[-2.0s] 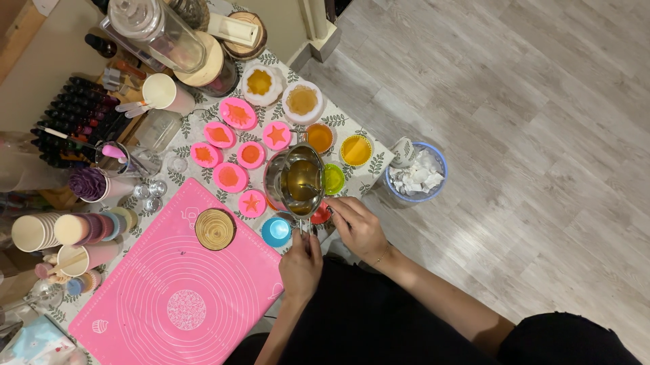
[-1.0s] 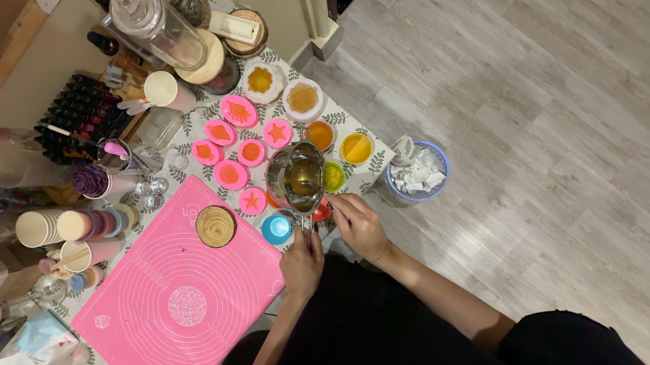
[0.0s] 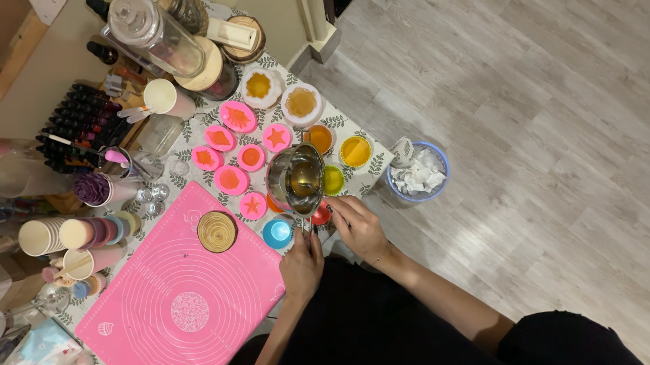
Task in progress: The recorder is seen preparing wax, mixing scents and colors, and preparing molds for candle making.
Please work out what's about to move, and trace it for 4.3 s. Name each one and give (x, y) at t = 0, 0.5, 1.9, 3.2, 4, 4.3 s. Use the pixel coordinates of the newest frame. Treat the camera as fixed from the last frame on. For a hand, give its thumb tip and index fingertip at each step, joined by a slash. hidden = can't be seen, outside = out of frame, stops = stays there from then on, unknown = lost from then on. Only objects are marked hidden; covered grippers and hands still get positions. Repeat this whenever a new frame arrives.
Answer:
small metal spoon: (318, 196) (319, 196) (318, 197) (317, 196) (317, 196) (341, 182)
right hand: (335, 212)/(329, 197) (336, 213)/(328, 198) (337, 217)/(330, 201) (338, 217)/(330, 202) (340, 217)/(333, 203) (367, 195)/(359, 183)

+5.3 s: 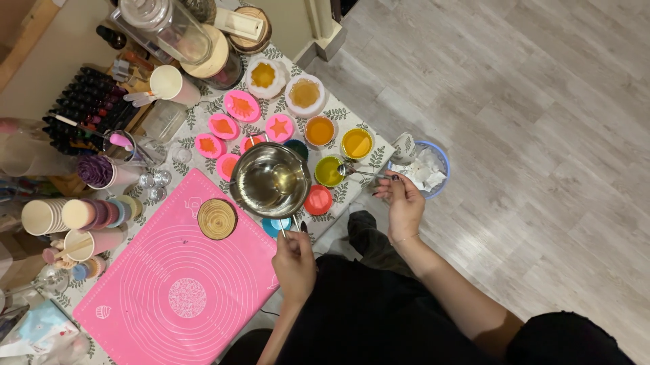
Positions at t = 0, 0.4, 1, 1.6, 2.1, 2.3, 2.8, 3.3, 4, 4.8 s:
steel melting pot with handle: (271, 180) (263, 194) (271, 200) (288, 199) (300, 197) (302, 196) (312, 199) (306, 195) stops
small metal spoon: (362, 172) (358, 168) (352, 169) (348, 173) (356, 178) (360, 181) (368, 186) (365, 171) (363, 173) (346, 176)
left hand: (302, 232)/(302, 242) (296, 244)/(295, 252) (300, 250)/(298, 258) (308, 251)/(304, 258) stops
right hand: (395, 179)/(387, 172) (393, 175)/(386, 169) (388, 175)/(379, 169) (383, 179)/(374, 172) (390, 184)/(382, 177) (395, 187)/(386, 180) (401, 193)/(392, 186) (400, 179)/(391, 171) (393, 183)/(384, 172) (369, 188)/(361, 176)

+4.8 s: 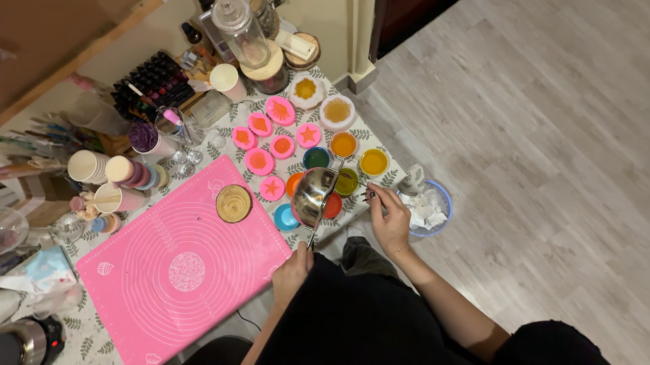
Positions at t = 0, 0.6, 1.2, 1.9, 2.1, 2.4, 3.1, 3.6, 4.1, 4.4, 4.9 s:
steel melting pot with handle: (314, 197) (313, 194) (312, 197) (300, 197) (301, 197) (299, 196) (173, 258) (12, 364) outside outside outside
small metal spoon: (357, 182) (359, 181) (360, 181) (344, 200) (344, 200) (346, 201) (276, 213) (129, 261) (5, 309) (16, 301) (44, 291)
left hand: (309, 250)/(302, 252) (309, 248)/(303, 251) (308, 250)/(301, 253) (305, 249)/(296, 248) (306, 250)/(297, 248) (307, 250)/(298, 248) (205, 296)/(212, 305) outside outside outside outside
right hand: (376, 196)/(370, 185) (376, 195)/(371, 184) (378, 193)/(373, 183) (374, 202)/(366, 198) (375, 202)/(366, 198) (377, 203)/(368, 200) (315, 209)/(309, 207) (170, 246)/(166, 247) (30, 291)/(31, 285) (37, 289)/(33, 285) (63, 276)/(60, 274)

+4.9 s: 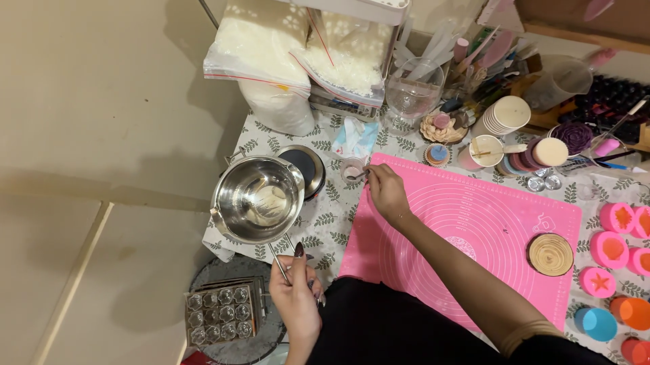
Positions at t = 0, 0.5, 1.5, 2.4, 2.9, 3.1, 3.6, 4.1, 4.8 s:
steel melting pot with handle: (258, 199) (252, 202) (267, 189) (289, 198) (289, 205) (296, 199) (307, 197) (364, 197) (385, 184)
white paper tissue: hidden (355, 131) (354, 106) (370, 116) (382, 110) (384, 111) (427, 139) (417, 173) (424, 182)
blue and white tissue pack: (355, 138) (355, 138) (344, 118) (363, 139) (367, 135) (373, 137) (388, 141) stops
left hand: (301, 256)/(300, 266) (296, 259)/(296, 271) (294, 253)/(295, 265) (305, 262)/(303, 275) (308, 273)/(306, 287) (317, 269)/(315, 280) (326, 268)/(323, 282) (369, 273)/(363, 282) (391, 258)/(386, 268)
right hand: (370, 174)/(366, 167) (354, 185)/(373, 154) (367, 109)/(367, 105) (391, 118)/(386, 114) (399, 116)/(400, 111) (405, 122)/(403, 119) (462, 119)/(455, 121) (437, 183)/(427, 181) (431, 177)/(428, 176)

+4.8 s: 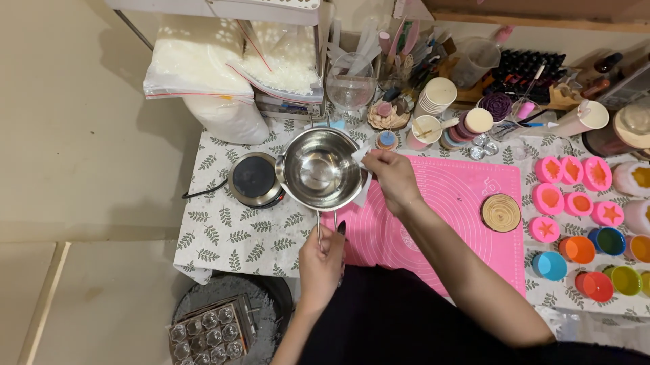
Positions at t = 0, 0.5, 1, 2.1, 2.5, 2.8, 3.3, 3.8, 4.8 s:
steel melting pot with handle: (323, 168) (324, 167) (330, 167) (339, 173) (359, 185) (365, 183) (372, 181) (271, 191) (310, 185)
white paper tissue: (361, 162) (363, 168) (367, 167) (389, 160) (356, 167) (363, 174) (373, 169) (283, 191) (304, 177)
white paper tissue: hidden hidden hidden hidden (329, 146) (329, 146) (329, 146) (323, 145) (308, 170)
left hand: (340, 235)/(338, 245) (348, 228)/(347, 236) (352, 231)/(350, 240) (348, 238)/(343, 248) (355, 250)/(348, 253) (358, 249)/(351, 253) (362, 246)/(355, 251) (295, 251)/(295, 260) (320, 251)/(315, 257)
right hand: (366, 157)/(363, 157) (366, 163)/(363, 167) (368, 165)/(363, 170) (403, 167)/(392, 155) (367, 180)/(361, 167) (376, 198)/(378, 197) (391, 200)/(383, 196) (345, 160)/(334, 159) (323, 199)/(315, 193)

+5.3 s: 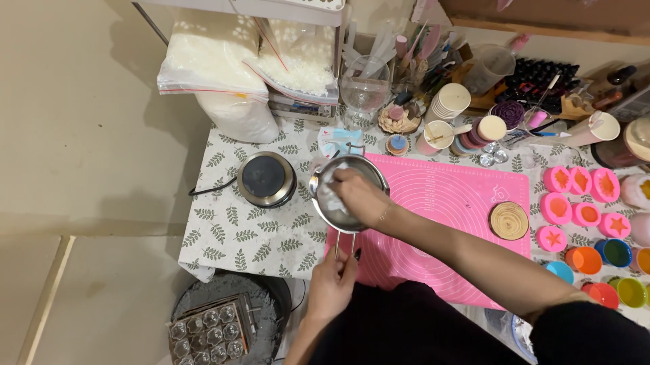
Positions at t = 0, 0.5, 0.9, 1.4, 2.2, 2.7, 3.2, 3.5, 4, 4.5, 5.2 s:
steel melting pot with handle: (349, 193) (354, 190) (369, 197) (372, 197) (378, 190) (380, 196) (378, 190) (376, 191) (402, 197) (404, 196) (366, 187)
white paper tissue: (330, 193) (348, 197) (352, 206) (351, 204) (365, 195) (357, 193) (362, 204) (368, 208) (386, 195) (388, 173) (375, 212)
left hand: (353, 258)/(347, 264) (353, 254)/(345, 260) (364, 260)/(357, 264) (369, 261)/(362, 265) (375, 255)/(368, 259) (373, 261)/(367, 265) (374, 253)/(367, 257) (366, 254)/(359, 259) (382, 260)/(376, 263) (386, 259)/(379, 262) (352, 252)/(347, 258)
right hand: (336, 205)/(329, 187) (355, 212)/(351, 208) (358, 216)/(363, 217) (359, 215)/(360, 213) (377, 199)/(374, 196) (369, 194)/(370, 194) (363, 211)/(359, 212) (379, 215)/(378, 217) (403, 212)/(398, 211) (383, 195)/(381, 188) (387, 219)/(380, 213)

